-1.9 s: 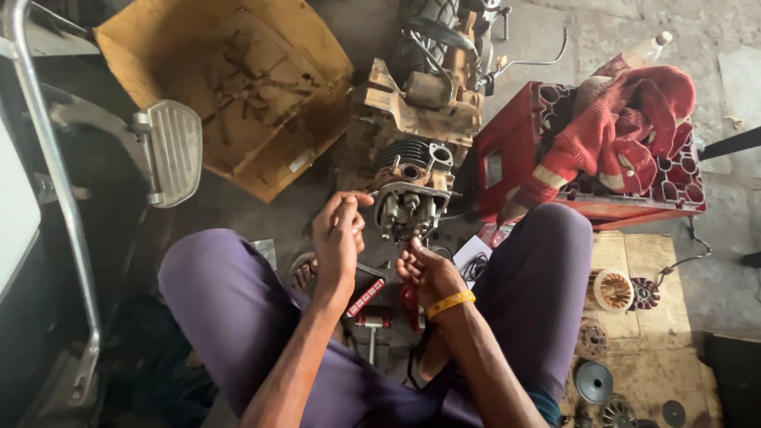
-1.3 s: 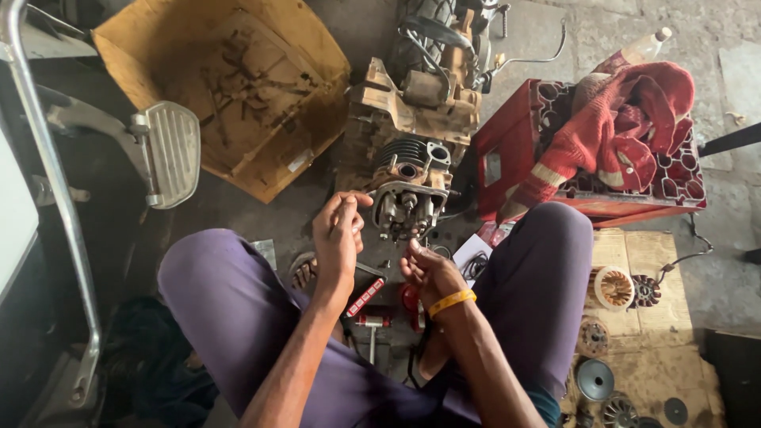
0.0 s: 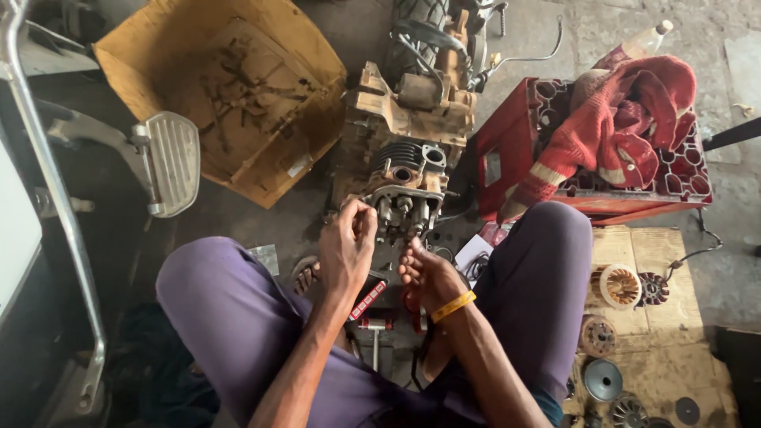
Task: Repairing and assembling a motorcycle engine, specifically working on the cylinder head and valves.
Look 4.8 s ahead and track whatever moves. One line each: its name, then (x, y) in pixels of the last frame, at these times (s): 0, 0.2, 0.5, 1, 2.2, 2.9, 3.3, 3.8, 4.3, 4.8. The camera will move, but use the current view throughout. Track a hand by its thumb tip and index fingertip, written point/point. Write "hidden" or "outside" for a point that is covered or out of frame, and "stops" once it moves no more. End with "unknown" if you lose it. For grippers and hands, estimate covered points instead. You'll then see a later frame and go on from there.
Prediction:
small steel nut: hidden hidden hidden (364, 280) (398, 230) (394, 233) (395, 228) (391, 225) (391, 224) (397, 229)
left hand: (372, 209)/(368, 214) (370, 208)/(368, 213) (371, 211)/(367, 214) (344, 246)/(365, 244) (394, 234)/(391, 223) (393, 242)/(390, 228) (396, 239)/(389, 223) (394, 238)/(390, 216) (391, 235)/(387, 211) (395, 233)/(386, 210)
right hand: (417, 241)/(409, 253) (415, 245)/(404, 250) (414, 245)/(409, 251) (390, 298)/(382, 277) (405, 237)/(410, 230) (408, 237)/(396, 238) (406, 232)/(389, 238) (399, 232)/(385, 236) (401, 227)/(385, 228) (403, 227)/(385, 229)

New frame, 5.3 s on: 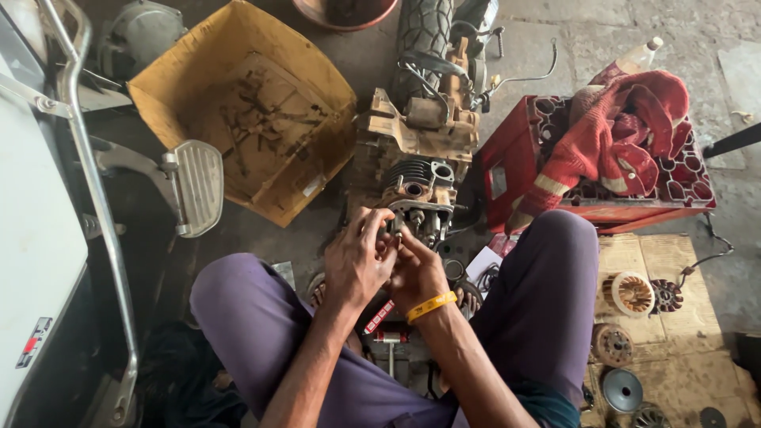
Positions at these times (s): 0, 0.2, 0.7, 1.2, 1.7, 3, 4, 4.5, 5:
left hand: (396, 239)/(389, 216) (398, 237)/(387, 216) (394, 238)/(387, 216) (396, 238)/(387, 216) (395, 236)/(386, 214) (371, 222)/(372, 210) (394, 225)/(391, 243) (395, 235)/(394, 248) (406, 251)/(401, 253)
right hand: (407, 231)/(386, 238) (407, 234)/(388, 236) (409, 229)/(389, 237) (405, 234)/(392, 237) (406, 233)/(386, 233) (401, 240)/(393, 235) (430, 234)/(415, 240) (447, 268)/(425, 263) (580, 356)/(573, 349)

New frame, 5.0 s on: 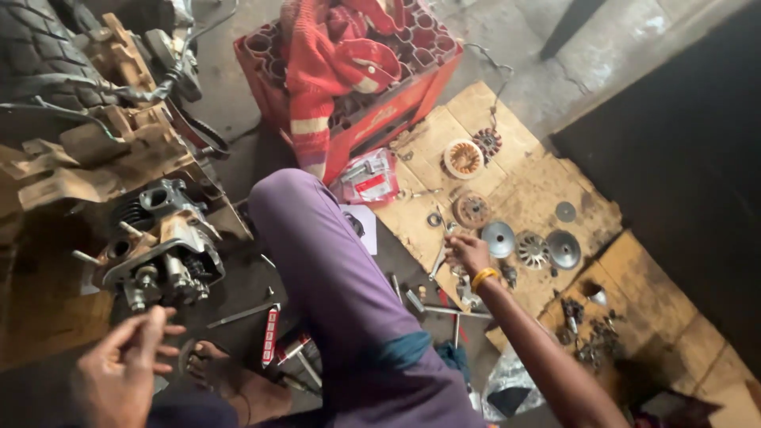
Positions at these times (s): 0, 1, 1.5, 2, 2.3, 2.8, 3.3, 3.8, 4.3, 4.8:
long steel bolt: hidden hidden hidden (200, 251) (199, 254) (195, 258) (200, 280) (195, 266) stops
long steel bolt: hidden hidden hidden (167, 352) (183, 347) (194, 345) (193, 346) (194, 341) (197, 341) (192, 346)
left hand: (158, 312)/(167, 310) (248, 408)/(243, 396) (238, 316)/(264, 287) (180, 345)/(211, 341) (198, 341)/(227, 340) (209, 339)/(235, 341) (212, 343)/(239, 347) (218, 340)/(232, 341) stops
right hand: (453, 239)/(446, 237) (403, 187)/(403, 193) (302, 256)/(294, 254) (211, 272)/(211, 269) (211, 273)/(220, 272) (201, 274)/(205, 274) (198, 257)/(209, 246) (207, 280)/(209, 280) (204, 270)/(205, 271) (202, 263)/(204, 270)

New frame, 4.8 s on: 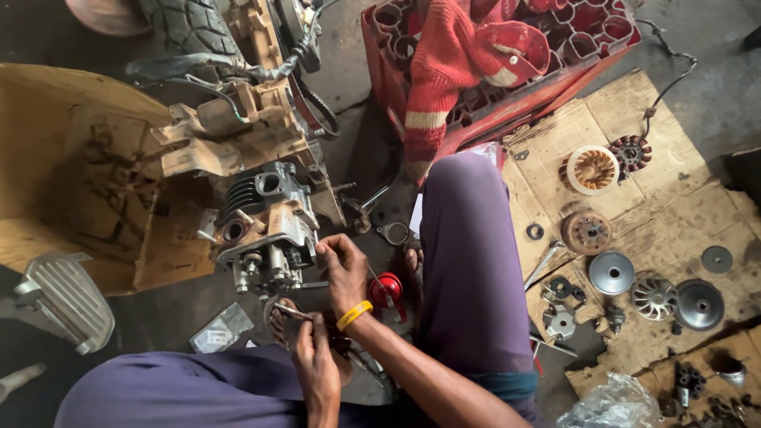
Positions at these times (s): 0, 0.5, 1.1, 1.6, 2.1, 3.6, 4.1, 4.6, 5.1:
smaller steel T-handle wrench: (542, 359) (542, 359) (542, 359) (542, 359) (542, 359) (542, 359) (541, 358) (580, 384) (577, 336)
long steel bolt: (315, 240) (317, 240) (312, 235) (313, 224) hidden hidden hidden hidden hidden
long steel bolt: (300, 314) (300, 315) (305, 312) (308, 309) (316, 259) hidden hidden hidden hidden
left hand: (319, 317)/(329, 320) (320, 317)/(326, 324) (325, 316)/(331, 325) (327, 314)/(339, 322) (334, 282)/(319, 275) (331, 249)/(316, 248) (341, 308)/(336, 296) (361, 341)/(358, 329) (300, 266)/(280, 226)
right hand: (319, 244)/(319, 250) (321, 243)/(324, 244) (322, 239)/(319, 246) (332, 239)/(327, 242) (312, 242)/(312, 251) (575, 392)/(570, 391) (536, 363)/(550, 371) (616, 363)/(620, 359) (470, 331)/(478, 329)

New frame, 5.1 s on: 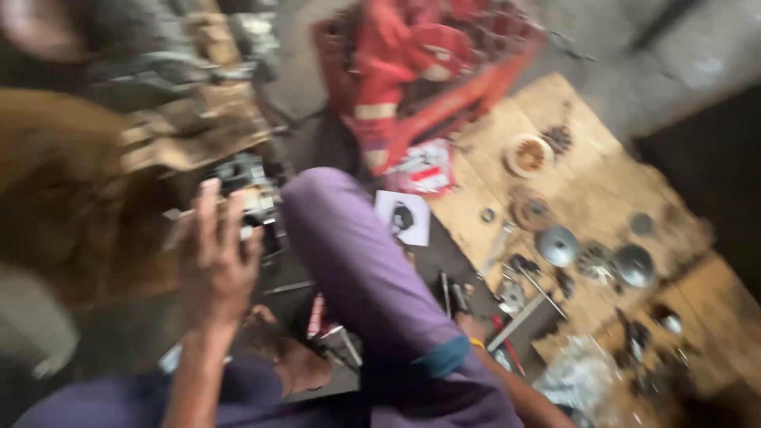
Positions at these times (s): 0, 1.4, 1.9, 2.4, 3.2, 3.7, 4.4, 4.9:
long steel T-handle socket wrench: (447, 300) (430, 109) (518, 253) outside outside (281, 319) (237, 282) (209, 273)
teal rag: (440, 358) (454, 260) (477, 309) (501, 377) (445, 358) (423, 351) stops
right hand: (431, 314)/(438, 312) (457, 140)/(451, 148) (512, 287)/(514, 282) outside (495, 405)/(478, 379) (377, 404)/(371, 363) (357, 378)/(372, 339) unknown

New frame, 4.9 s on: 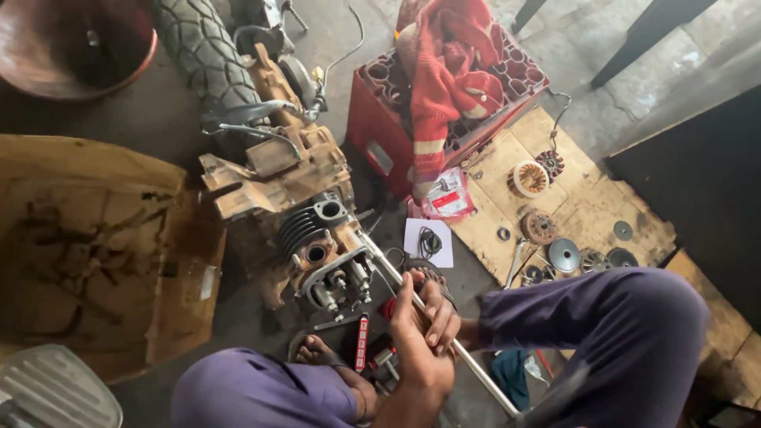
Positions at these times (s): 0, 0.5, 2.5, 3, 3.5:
left hand: (400, 281)/(418, 277) (406, 284)/(425, 278) (424, 286)/(437, 282) stops

